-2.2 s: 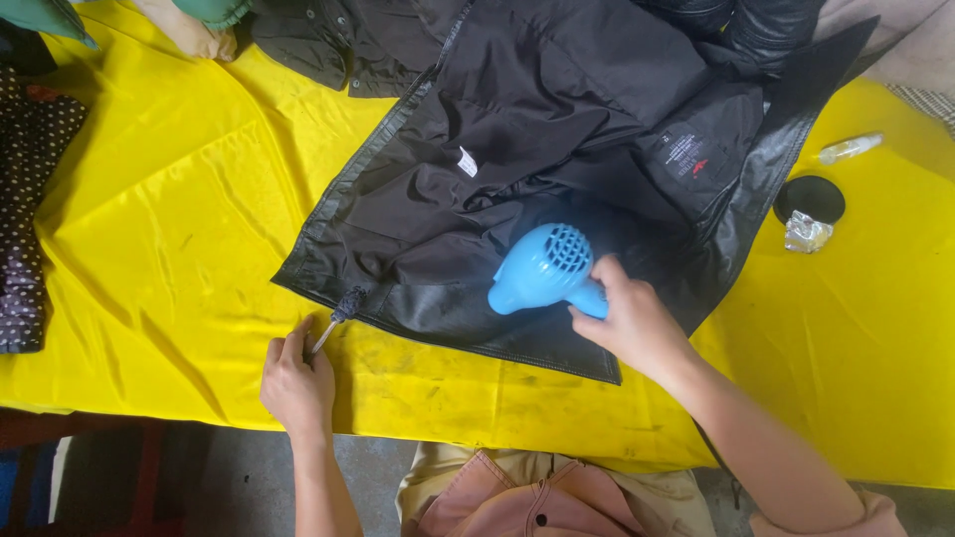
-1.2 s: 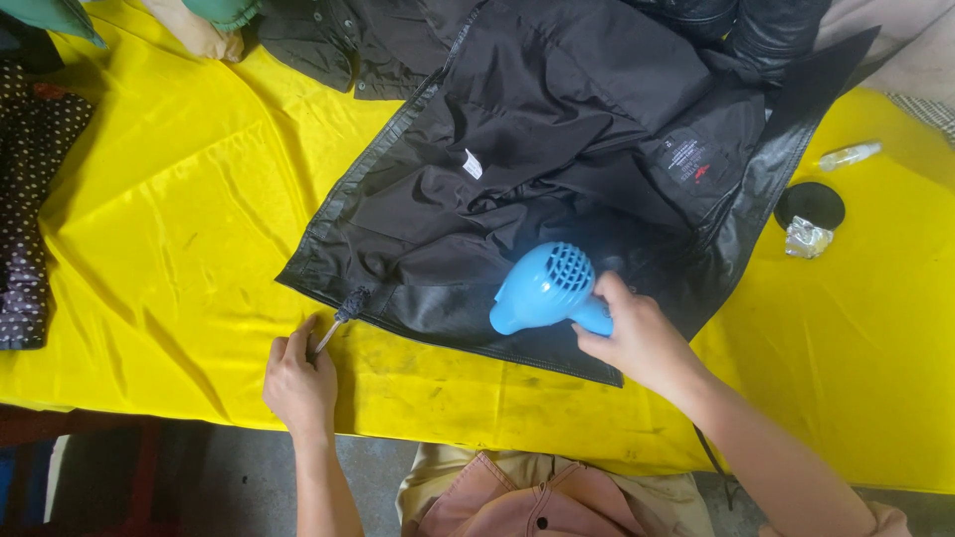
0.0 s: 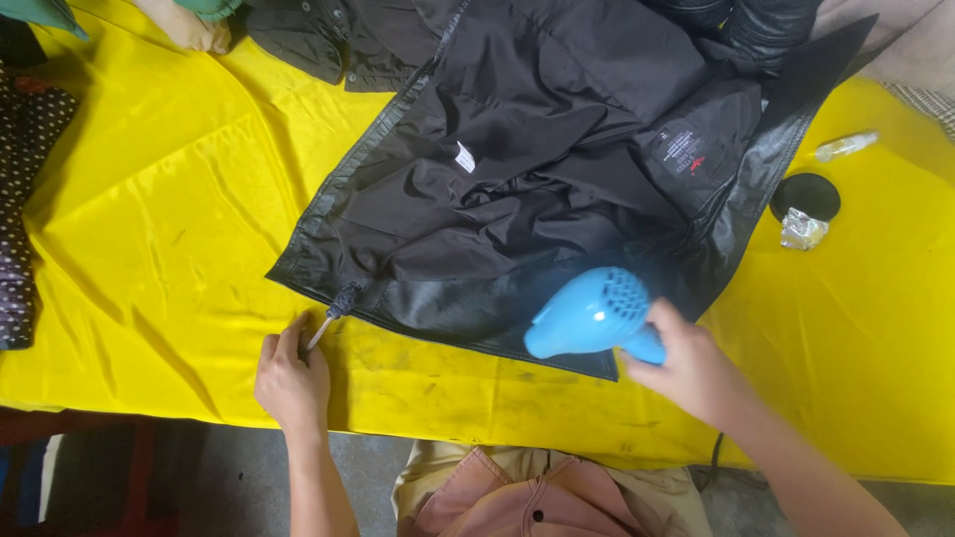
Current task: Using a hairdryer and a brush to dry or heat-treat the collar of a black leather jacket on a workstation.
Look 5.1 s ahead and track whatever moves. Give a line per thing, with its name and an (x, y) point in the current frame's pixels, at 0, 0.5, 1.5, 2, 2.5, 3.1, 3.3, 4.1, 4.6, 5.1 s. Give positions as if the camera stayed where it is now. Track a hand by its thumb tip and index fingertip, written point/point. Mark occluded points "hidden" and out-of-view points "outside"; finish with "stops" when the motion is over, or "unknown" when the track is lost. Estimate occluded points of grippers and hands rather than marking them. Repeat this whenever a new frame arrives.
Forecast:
blue hair dryer: (594, 315) (647, 292) (356, 275) (397, 304) (387, 298) (433, 262) (472, 261) (471, 274) (520, 261) (587, 259)
dauber brush with dark tip: (331, 316) (332, 317) (307, 324) stops
left hand: (302, 337)/(306, 322) (302, 336)/(303, 319) (278, 345)/(272, 327) stops
right hand: (621, 364)/(636, 329) (659, 346)/(679, 320) (409, 315)/(422, 272) (454, 343)/(470, 300) (449, 337)/(465, 296) (487, 306)/(507, 272) (522, 307)/(544, 271) (524, 321)/(541, 284) (556, 312)/(582, 273) (615, 314)/(642, 277)

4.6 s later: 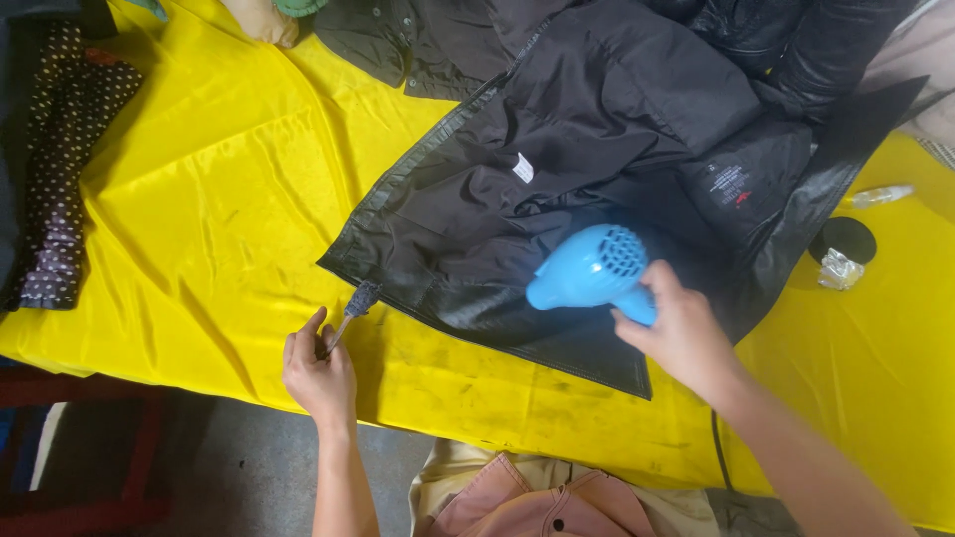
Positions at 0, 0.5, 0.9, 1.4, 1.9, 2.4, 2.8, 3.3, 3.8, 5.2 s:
blue hair dryer: (594, 270) (645, 276) (749, 261) (640, 304) (925, 329) (933, 339) (906, 325) stops
dauber brush with dark tip: (351, 315) (351, 313) (347, 312) (348, 314) (353, 311) (350, 310) (311, 212) (236, 211) (447, 358) (427, 296)
black leather jacket: (607, 189) (607, 189) (607, 189) (607, 189) (607, 189) (607, 189) (607, 189) (598, 167) (569, 169) (632, 181)
left hand: (323, 330)/(323, 315) (325, 330)/(323, 314) (325, 330)/(322, 312) (329, 329)/(324, 313) (333, 327)/(330, 312) (330, 331)/(332, 313) (323, 243)/(305, 235) (303, 221)/(297, 232) (416, 347)/(442, 321) (451, 277)/(438, 244)
right hand: (607, 324)/(635, 289) (661, 333)/(691, 299) (752, 315)/(791, 289) (663, 358)/(684, 328) (903, 365)/(901, 375) (927, 368)/(950, 401) (735, 321)/(760, 323) (779, 223)/(815, 196) (727, 194)/(731, 170) (591, 276)/(593, 265)

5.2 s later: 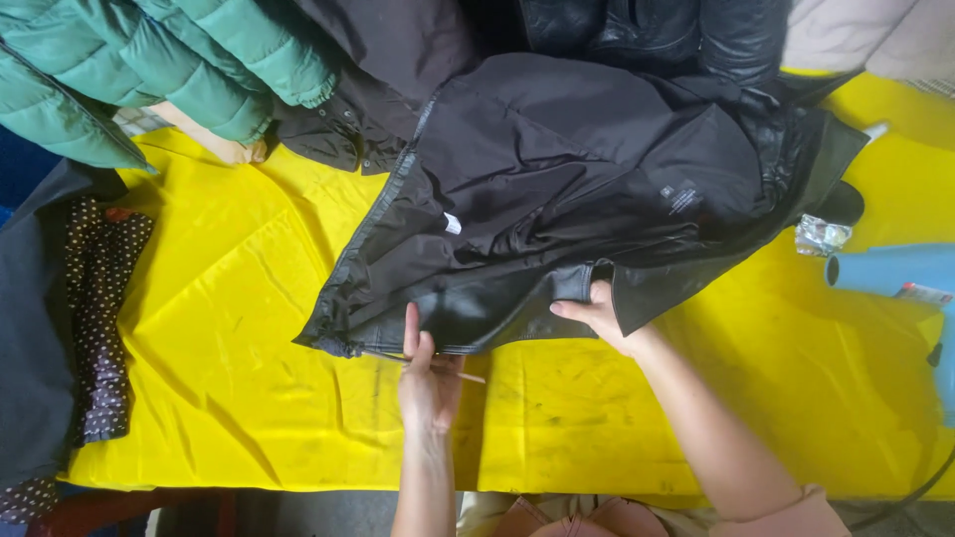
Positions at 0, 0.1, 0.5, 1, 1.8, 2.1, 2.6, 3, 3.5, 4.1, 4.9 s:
dauber brush with dark tip: (406, 359) (378, 360) (366, 387) (349, 455) (323, 450) (315, 444) (309, 442) (349, 343) (351, 209) (252, 227) (411, 274)
black leather jacket: (575, 201) (576, 200) (565, 235) (549, 233) (549, 233) (549, 233) (549, 233) (549, 233) (537, 240) (473, 190) (521, 221)
left hand: (423, 336)/(409, 307) (423, 338)/(398, 313) (426, 376)/(415, 341) (393, 443)/(402, 415) (380, 442)/(388, 414) (376, 442)/(380, 413) (358, 430)/(368, 404) (366, 369)/(371, 356) (368, 231)/(331, 212) (275, 257)/(275, 268) (428, 310)/(434, 310)
right hand: (553, 304)/(560, 290) (562, 319)/(572, 305) (585, 379)/(606, 375) (500, 406)/(486, 346) (540, 374)/(541, 316) (642, 297)/(566, 277) (656, 318)/(668, 282) (700, 378)/(732, 345) (683, 283)/(715, 283) (658, 68)/(671, 47) (646, 74)/(642, 76)

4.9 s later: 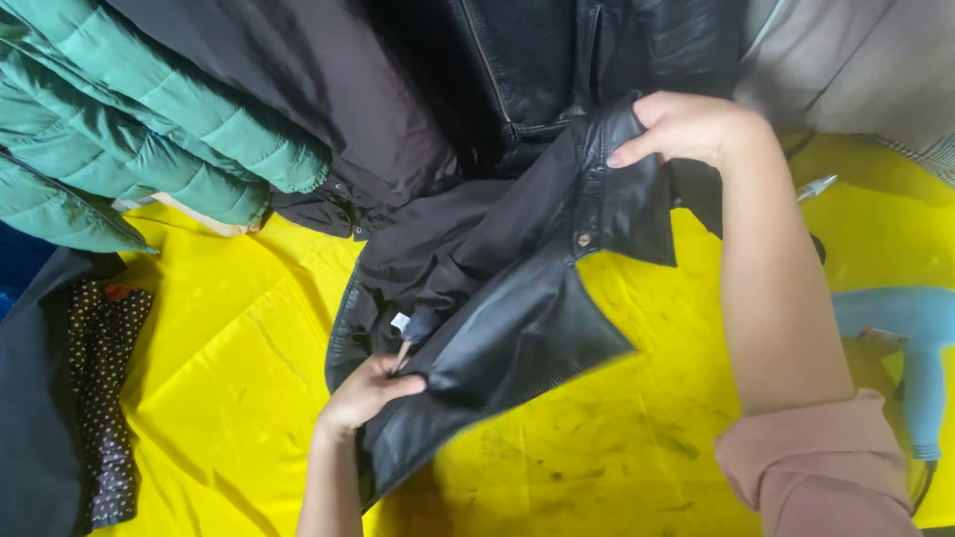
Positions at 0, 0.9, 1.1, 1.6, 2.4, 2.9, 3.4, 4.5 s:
dauber brush with dark tip: (409, 343) (496, 485) (595, 517) (460, 340) (448, 337) (449, 336) (437, 333) (428, 334)
black leather jacket: (507, 291) (482, 270) (516, 292) (528, 300) (515, 307) (514, 303) (521, 297) (505, 299)
left hand: (427, 377)/(433, 374) (464, 502)/(471, 468) (556, 515)/(570, 477) (442, 369)/(438, 357) (429, 364)/(421, 350) (428, 364)/(422, 350) (419, 374)/(416, 350) (410, 369)/(406, 345)
right hand: (606, 161)/(604, 159) (554, 115)/(561, 77) (546, 153)/(564, 108) (605, 263)/(630, 249) (586, 271)/(610, 261) (607, 224)/(613, 227) (652, 187)/(650, 187) (630, 267)/(624, 267)

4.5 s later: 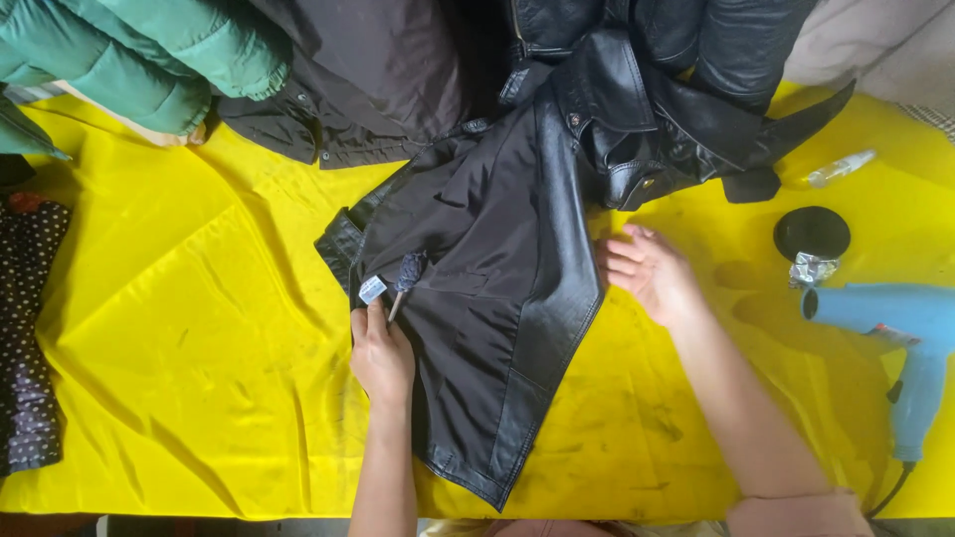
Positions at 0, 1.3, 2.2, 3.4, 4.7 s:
blue hair dryer: (906, 319) (906, 319) (921, 343) (684, 354) (646, 423)
dauber brush with dark tip: (403, 286) (533, 444) (491, 469) (480, 471) (478, 470)
black leather jacket: (492, 254) (523, 274) (511, 279) stops
crumpled silver foil: (813, 268) (813, 282) (786, 253) stops
left hand: (380, 324)/(377, 298) (501, 440)/(519, 423) (455, 462)/(472, 456) (446, 463)/(463, 455) (445, 463)/(463, 456)
right hand: (637, 232)/(628, 231) (798, 284)/(817, 266) (867, 395)/(890, 365) (712, 401)/(750, 406) (687, 466)/(707, 465)

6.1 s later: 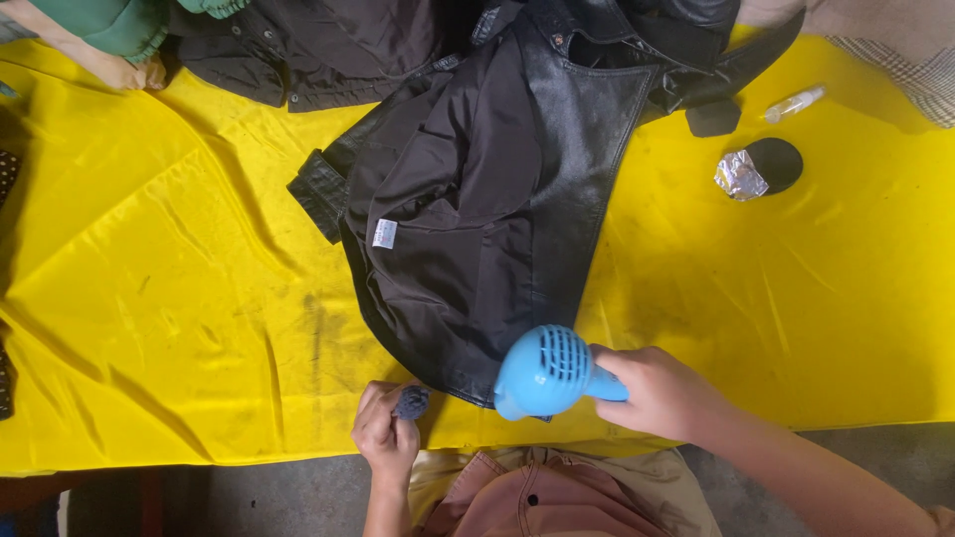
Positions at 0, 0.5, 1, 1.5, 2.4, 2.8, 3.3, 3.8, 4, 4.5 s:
blue hair dryer: (549, 373) (602, 299) (584, 318) (588, 314) (571, 366) (605, 280) (601, 239) (610, 280) (626, 213) (612, 277)
right hand: (603, 402)/(599, 387) (639, 347)/(654, 342) (626, 363)/(639, 356) (628, 359)/(642, 354) (614, 397)/(628, 392) (636, 327)/(654, 326) (626, 286)/(640, 283) (646, 322)/(664, 321) (648, 264)/(675, 268) (646, 317)/(670, 316)

